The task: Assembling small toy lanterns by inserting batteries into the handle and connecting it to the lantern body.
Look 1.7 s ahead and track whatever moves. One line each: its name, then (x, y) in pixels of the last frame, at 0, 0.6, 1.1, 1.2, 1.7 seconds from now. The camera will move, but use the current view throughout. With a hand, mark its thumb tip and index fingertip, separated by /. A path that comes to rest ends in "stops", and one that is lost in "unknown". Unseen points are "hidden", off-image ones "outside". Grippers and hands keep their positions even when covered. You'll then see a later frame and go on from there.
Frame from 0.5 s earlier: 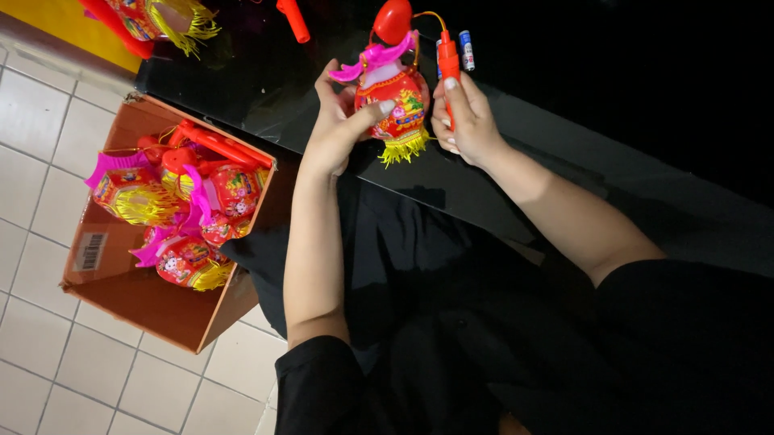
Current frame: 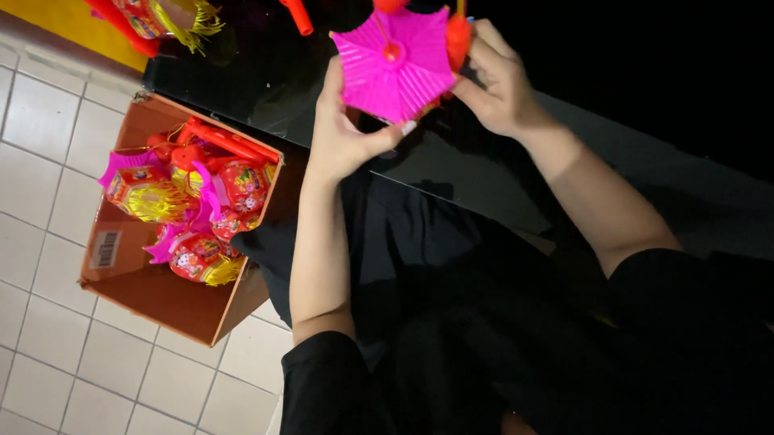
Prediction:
red toy lantern with pink roof, yellow tassels and attached red handle: (393, 70) (428, 110) (392, 76) (396, 73) (341, 87)
left hand: (408, 122)/(376, 59) (424, 145)/(394, 144) (419, 128)/(375, 85) (409, 108)/(385, 89) (338, 81)/(312, 86)
right hand: (448, 73)/(440, 54) (487, 150)/(491, 107) (462, 79)/(453, 64) (456, 72)/(443, 63) (450, 46)/(429, 68)

